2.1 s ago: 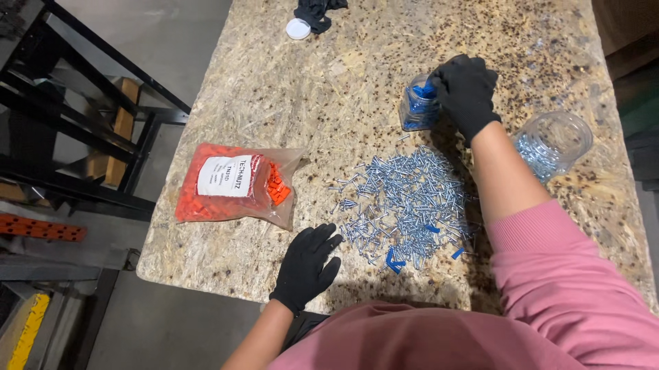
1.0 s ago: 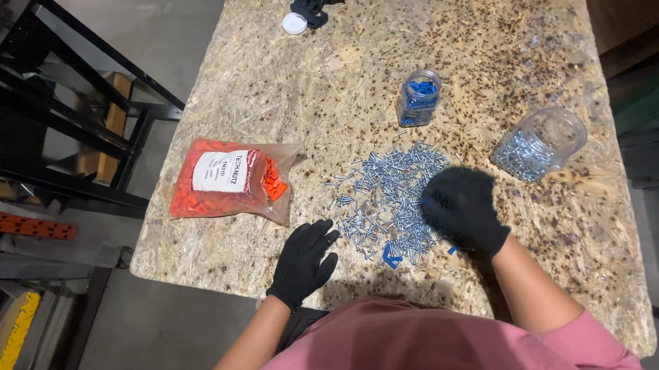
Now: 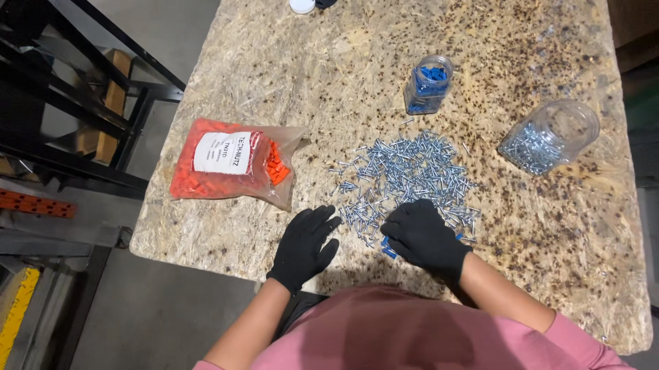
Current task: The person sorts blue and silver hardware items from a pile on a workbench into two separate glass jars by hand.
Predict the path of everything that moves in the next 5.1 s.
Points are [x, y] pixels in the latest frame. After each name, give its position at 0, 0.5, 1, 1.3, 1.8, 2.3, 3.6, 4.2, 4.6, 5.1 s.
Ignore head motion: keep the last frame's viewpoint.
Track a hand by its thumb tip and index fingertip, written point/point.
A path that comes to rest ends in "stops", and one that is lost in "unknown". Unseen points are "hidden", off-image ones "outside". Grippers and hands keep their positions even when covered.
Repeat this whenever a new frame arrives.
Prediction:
blue plastic wall anchor: [385, 243] [398, 188] hidden hidden hidden hidden hidden hidden hidden hidden
blue plastic wall anchor: [396, 249] [396, 249] [396, 249] [394, 250] [394, 243] [393, 236] hidden hidden hidden hidden
right hand: [384, 241]/[396, 238] [403, 197]/[407, 192] [437, 91]/[442, 82] [385, 262]/[395, 243] [393, 243]/[401, 242] [394, 248]/[404, 241] [383, 259]/[397, 249] [429, 141]/[440, 134] [453, 74]/[456, 73] [445, 240]/[447, 234]

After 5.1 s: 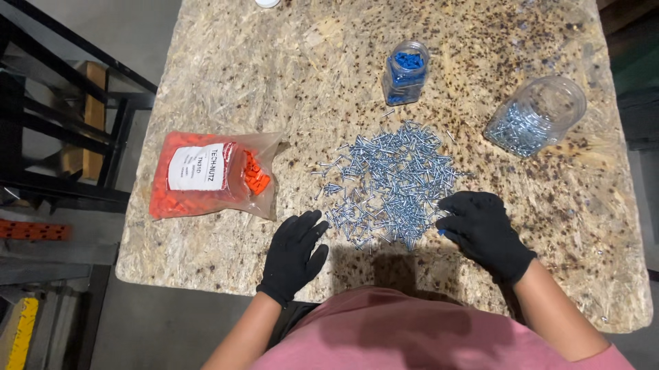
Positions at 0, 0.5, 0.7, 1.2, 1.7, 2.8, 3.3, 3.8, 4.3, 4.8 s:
left hand: [327, 245]/[329, 222] [326, 246]/[327, 223] [325, 246]/[326, 224] [326, 248]/[327, 226] [322, 251]/[322, 229] stops
right hand: [438, 233]/[439, 226] [422, 54]/[420, 49] [430, 68]/[420, 64] [445, 237]/[444, 219] [457, 213]/[453, 204] [458, 145]/[466, 138] [448, 145]/[457, 145] [472, 106]/[480, 90] [384, 119]/[393, 121] [529, 100]/[535, 88]

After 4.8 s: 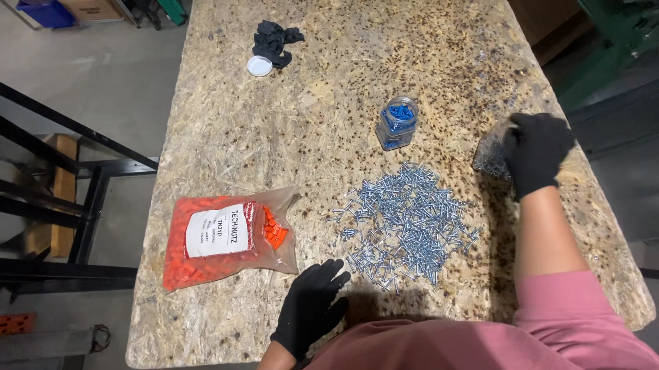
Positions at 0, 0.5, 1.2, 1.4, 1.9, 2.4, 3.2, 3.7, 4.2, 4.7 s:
right hand: [507, 137]/[510, 127] [433, 183]/[440, 188] [440, 194]/[443, 191] [436, 190]/[435, 188] [448, 169]/[454, 168] [473, 153]/[468, 140] [497, 154]/[501, 148] [434, 174]/[440, 159] [426, 185]/[432, 182] [520, 135]/[522, 137]

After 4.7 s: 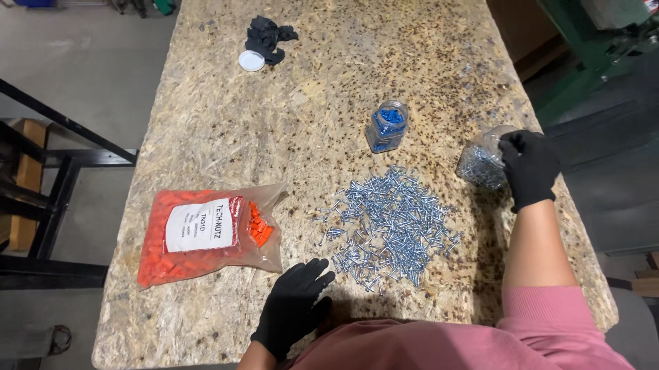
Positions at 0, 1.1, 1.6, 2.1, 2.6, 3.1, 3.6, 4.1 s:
right hand: [504, 144]/[506, 146] [425, 174]/[429, 173] [466, 156]/[471, 152] [430, 185]/[431, 176] [438, 186]/[433, 179] [423, 202]/[426, 199] [520, 143]/[524, 137] [468, 239]/[467, 231]

